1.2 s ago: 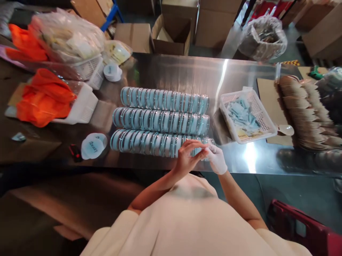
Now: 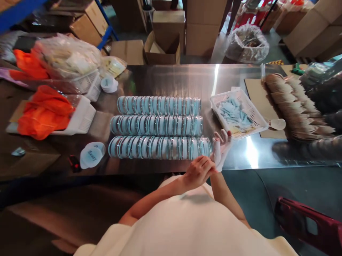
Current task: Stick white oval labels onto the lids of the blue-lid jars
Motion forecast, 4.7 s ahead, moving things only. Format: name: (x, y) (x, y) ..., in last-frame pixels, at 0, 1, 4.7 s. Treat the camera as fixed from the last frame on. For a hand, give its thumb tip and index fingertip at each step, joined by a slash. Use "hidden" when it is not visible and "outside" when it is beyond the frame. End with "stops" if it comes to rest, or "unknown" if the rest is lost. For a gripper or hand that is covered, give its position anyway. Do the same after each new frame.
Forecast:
left hand: (217, 170)/(213, 169) (204, 149)/(205, 151) (180, 157)/(183, 144)
right hand: (217, 139)/(229, 130) (209, 143)/(230, 132) (184, 166)/(185, 167)

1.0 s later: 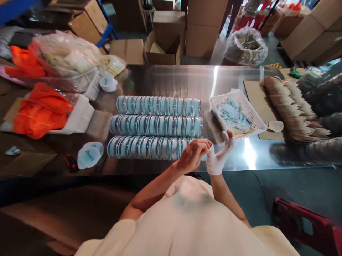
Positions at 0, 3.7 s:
left hand: (205, 150)/(206, 152) (180, 157)/(183, 144)
right hand: (210, 144)/(231, 133) (183, 166)/(184, 167)

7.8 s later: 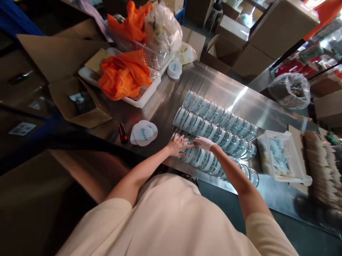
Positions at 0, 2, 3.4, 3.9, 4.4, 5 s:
left hand: (185, 155)/(192, 145) (179, 146)/(184, 143) (174, 136)/(175, 133) (150, 133)/(143, 129) (144, 133)/(137, 131) (145, 134)/(138, 131)
right hand: (197, 145)/(195, 143) (170, 164)/(170, 164) unknown

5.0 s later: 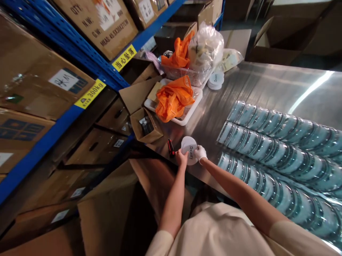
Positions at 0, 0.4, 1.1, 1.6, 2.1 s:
stack of white oval labels: (190, 150) (189, 151) (233, 203) (299, 248) outside
left hand: (187, 152)/(182, 149) (187, 152)/(182, 149) (240, 196)/(237, 180) (335, 242)/(331, 223) outside/(334, 242)
right hand: (195, 150)/(196, 147) (194, 151)/(195, 148) (252, 219)/(244, 204) outside outside

